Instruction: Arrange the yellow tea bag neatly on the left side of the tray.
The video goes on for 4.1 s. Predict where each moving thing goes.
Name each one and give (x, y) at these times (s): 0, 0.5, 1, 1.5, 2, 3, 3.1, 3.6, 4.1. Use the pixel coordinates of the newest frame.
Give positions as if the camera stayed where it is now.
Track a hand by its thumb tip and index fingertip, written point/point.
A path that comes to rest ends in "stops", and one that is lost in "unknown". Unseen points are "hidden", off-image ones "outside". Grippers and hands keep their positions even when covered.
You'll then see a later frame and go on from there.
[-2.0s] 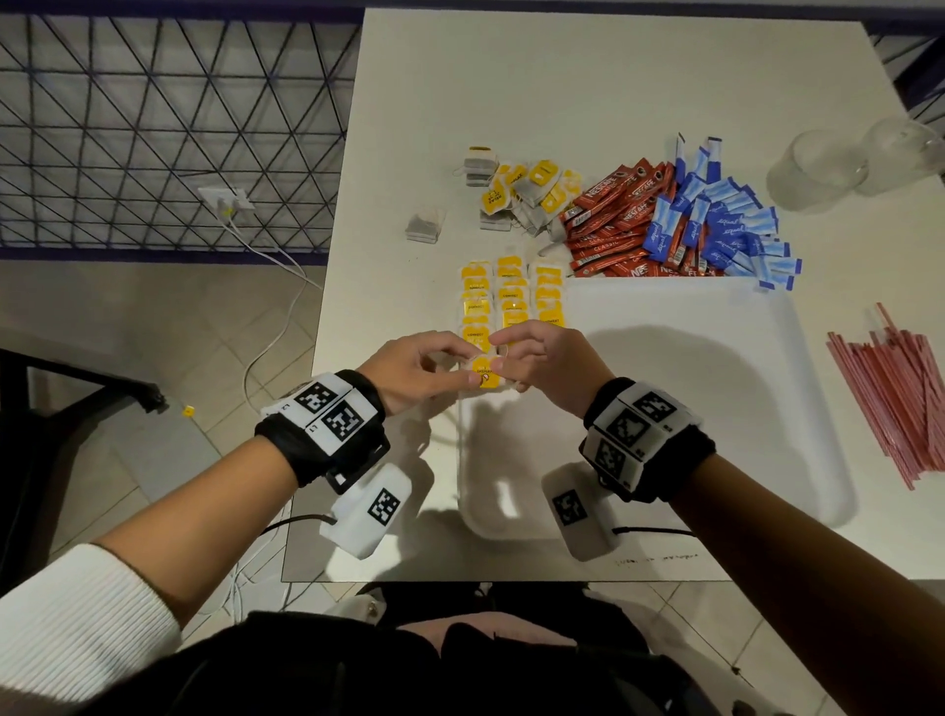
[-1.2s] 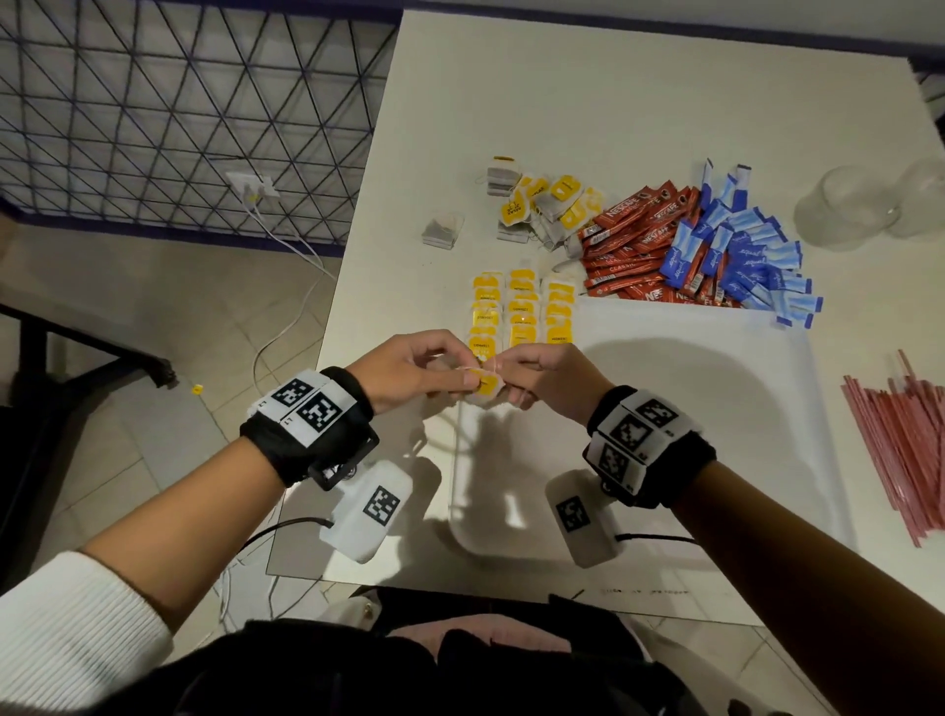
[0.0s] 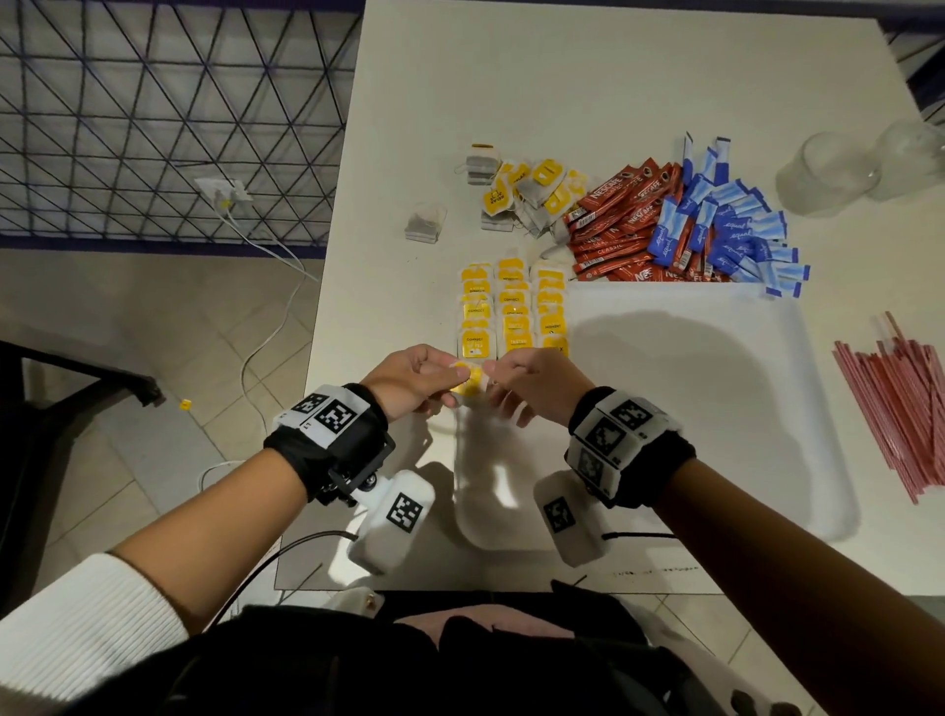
yellow tea bag: (470, 381) (485, 366) (485, 361) (479, 374) (475, 369) (474, 361) (472, 364) stops
left hand: (468, 368)/(459, 367) (470, 374)/(475, 364) (474, 358)/(468, 352) (482, 370)/(464, 367) (478, 362)/(466, 360) (478, 360)/(447, 363) (486, 385)/(452, 373) (484, 371)/(454, 363) (491, 215)/(475, 180)
right hand: (479, 364)/(487, 386) (494, 350)/(491, 363) (493, 365)/(490, 373) (475, 392)/(499, 392) (501, 373)/(496, 392) (485, 385)/(490, 383) (483, 385)/(490, 384) (474, 371)/(496, 378) (551, 169)/(570, 143)

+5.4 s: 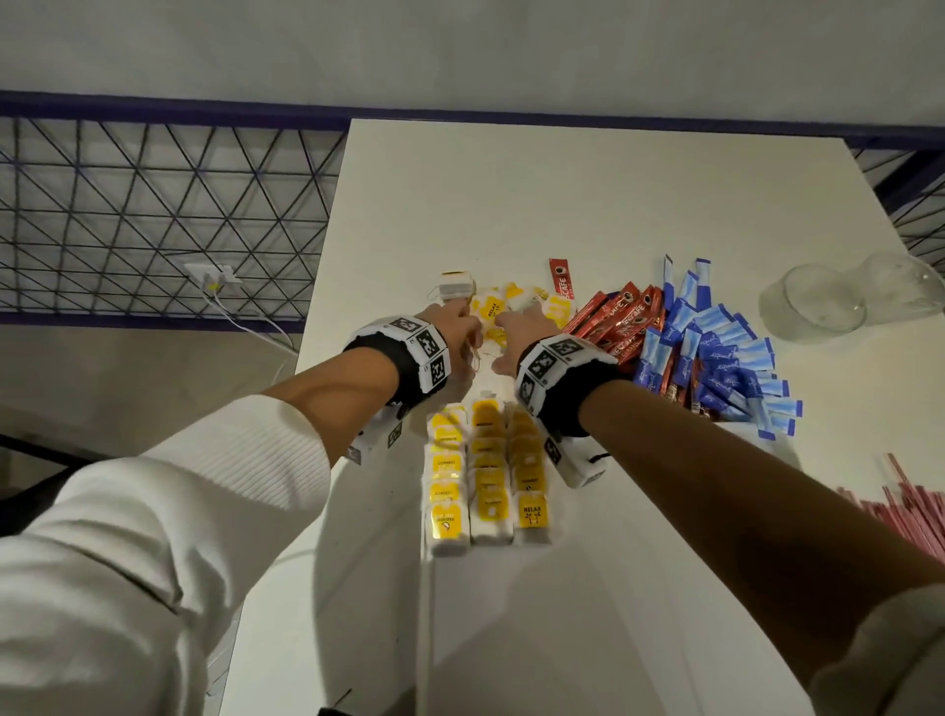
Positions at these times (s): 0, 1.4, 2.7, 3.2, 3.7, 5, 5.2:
bunch of yellow tea bags: (498, 328) (327, 486) (349, 586) (342, 567) (371, 589) (384, 578) (389, 576)
yellow tea bag: hidden hidden (427, 537) (404, 561) (421, 537) (490, 549) (489, 528)
left hand: (471, 372)/(472, 340) (325, 424)/(364, 471) (410, 531)/(395, 547) (395, 516)/(392, 538) (431, 555)/(420, 545) (428, 550)/(426, 557) (441, 547)/(433, 551)
right hand: (498, 358)/(499, 323) (301, 492)/(310, 465) (405, 539)/(421, 542) (403, 565)/(402, 572) (416, 543)/(418, 539) (489, 547)/(514, 571) (486, 526)/(496, 527)

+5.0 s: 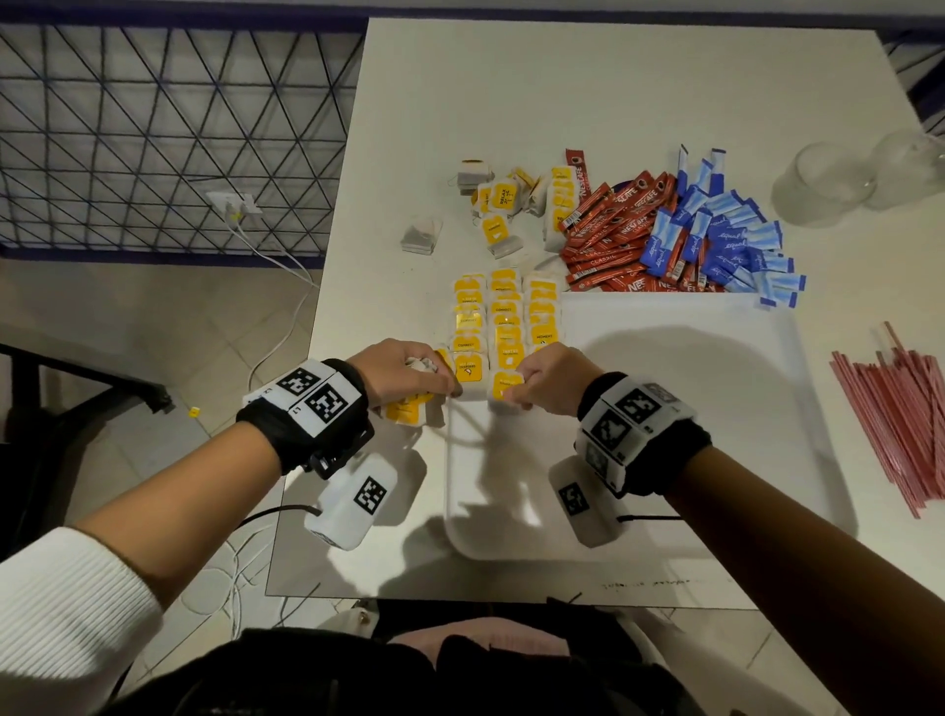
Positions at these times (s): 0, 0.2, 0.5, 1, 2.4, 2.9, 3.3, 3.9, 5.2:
bunch of yellow tea bags: (416, 400) (421, 400) (419, 397) (414, 393) (468, 411) (490, 415) (481, 405) (450, 381) (409, 356)
yellow tea bag: (508, 388) (507, 376) (506, 373) (506, 369) hidden (508, 364) stops
yellow tea bag: hidden hidden hidden hidden (523, 386) (548, 389) (549, 377) hidden hidden
yellow tea bag: hidden hidden hidden hidden hidden hidden hidden (478, 370) (452, 372)
left hand: (454, 387)/(452, 385) (465, 383)/(459, 382) (474, 370)/(453, 379) (461, 342)/(449, 378) (507, 405)/(503, 388) (524, 415)/(525, 401) (510, 400)/(509, 394) (469, 352)/(481, 362) (447, 363)/(450, 338)
right hand: (507, 391)/(529, 401) (505, 373)/(513, 375) (511, 369)/(519, 344) (509, 395)/(503, 398) (519, 373)/(520, 355) (543, 374)/(545, 371) (545, 358)/(550, 356) (467, 348)/(477, 352) (439, 316)/(460, 328)

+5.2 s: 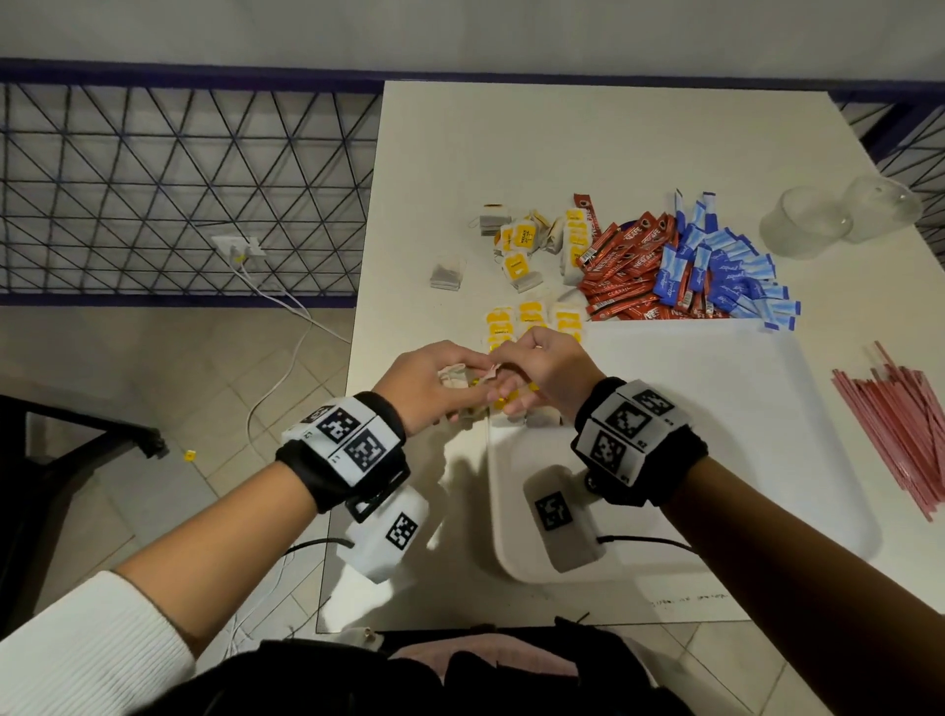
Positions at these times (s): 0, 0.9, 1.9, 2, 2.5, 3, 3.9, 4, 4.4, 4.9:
bunch of yellow tea bags: (458, 384) (461, 429) (472, 420) (466, 416) (447, 385) (406, 371) (517, 399) (516, 407) (513, 441) (499, 436)
yellow tea bag: (505, 397) (507, 421) (506, 408) stops
yellow tea bag: (474, 390) (474, 390) (474, 390) (474, 390) (472, 391) (443, 381) (559, 429) (560, 423) (551, 425) (548, 411)
left hand: (495, 390)/(496, 366) (498, 423)/(495, 436) (511, 434)/(472, 433) (507, 423)/(472, 426) (470, 398)/(469, 373) (446, 384)/(431, 389) (561, 403)/(564, 404) (555, 410)/(555, 414) (552, 448)/(550, 458) (537, 438)/(522, 445)
right hand: (486, 346)/(507, 356) (524, 401)/(520, 409) (514, 425)/(511, 422) (525, 447)/(520, 445) (496, 413)/(497, 395) (492, 385)/(484, 368) (559, 411)/(559, 419) (562, 411)/(567, 417) (544, 409)/(556, 419) (542, 390)/(552, 399)

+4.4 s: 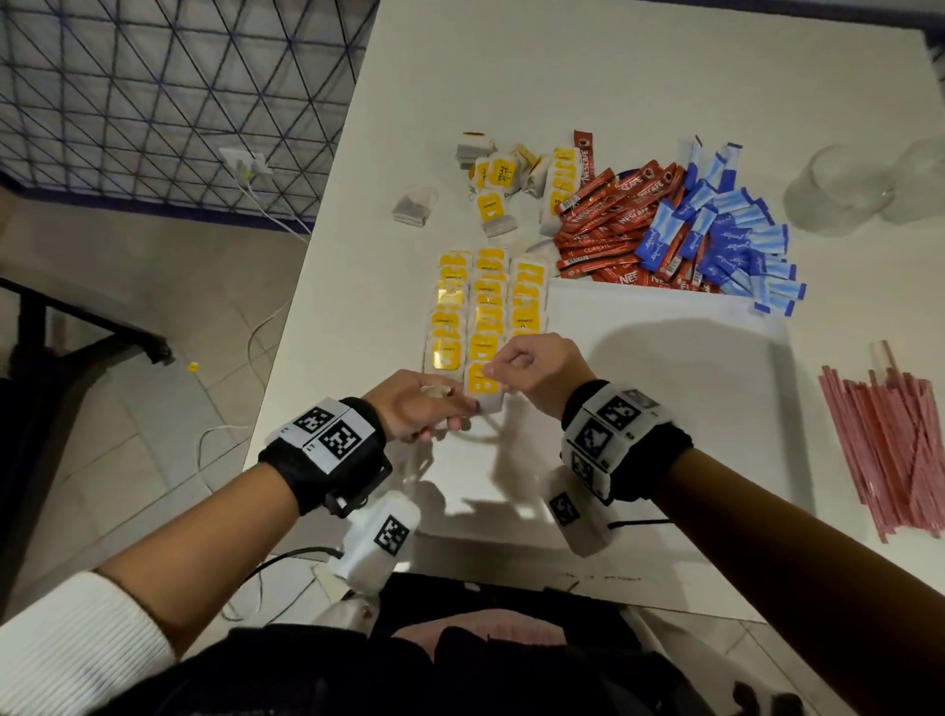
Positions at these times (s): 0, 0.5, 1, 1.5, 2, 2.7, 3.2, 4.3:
bunch of yellow tea bags: (437, 393) (426, 386) (438, 375) (451, 363) (445, 340) (492, 339) (476, 355) hidden
yellow tea bag: hidden hidden hidden hidden (516, 363) (546, 342) (543, 383) (519, 398)
left hand: (479, 406)/(471, 416) (466, 393)/(449, 399) (476, 384)/(448, 375) (463, 277)/(490, 345) (485, 301)/(460, 320) (524, 329)/(524, 339) (507, 343)/(513, 349) (509, 399)/(497, 423)
right hand: (480, 365)/(490, 377) (482, 344)/(490, 355) (486, 344)/(498, 341) (459, 384)/(471, 357) (512, 336)/(526, 345) (549, 332)/(557, 321) (541, 386)/(545, 383) (523, 382)/(525, 383)

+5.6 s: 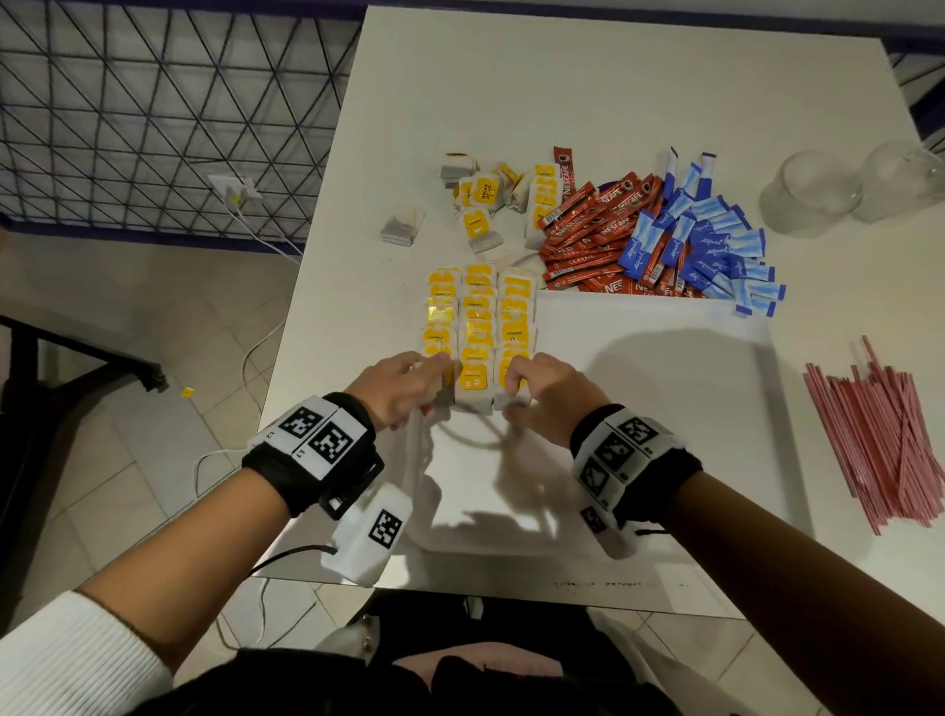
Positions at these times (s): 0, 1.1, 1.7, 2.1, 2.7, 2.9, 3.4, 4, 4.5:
yellow tea bag: (515, 382) hidden hidden (486, 370) stops
yellow tea bag: hidden (449, 385) (444, 374) (437, 390) (423, 412) (429, 407) (430, 393) (429, 383) (430, 384)
left hand: (450, 350)/(439, 386) (442, 346)/(438, 373) (435, 377)/(438, 359) (430, 382)/(417, 374) (430, 405)/(409, 409) (435, 400)/(416, 413) (444, 413)/(407, 389) (450, 399)/(409, 393) (410, 295)/(384, 290)
right hand: (502, 405)/(508, 390) (445, 382)/(461, 378) (441, 375)/(433, 390) (450, 403)/(429, 407) (437, 402)/(442, 411) (444, 387)/(448, 398) (439, 367)/(446, 377) (453, 400)/(437, 402) (476, 286)/(478, 280)

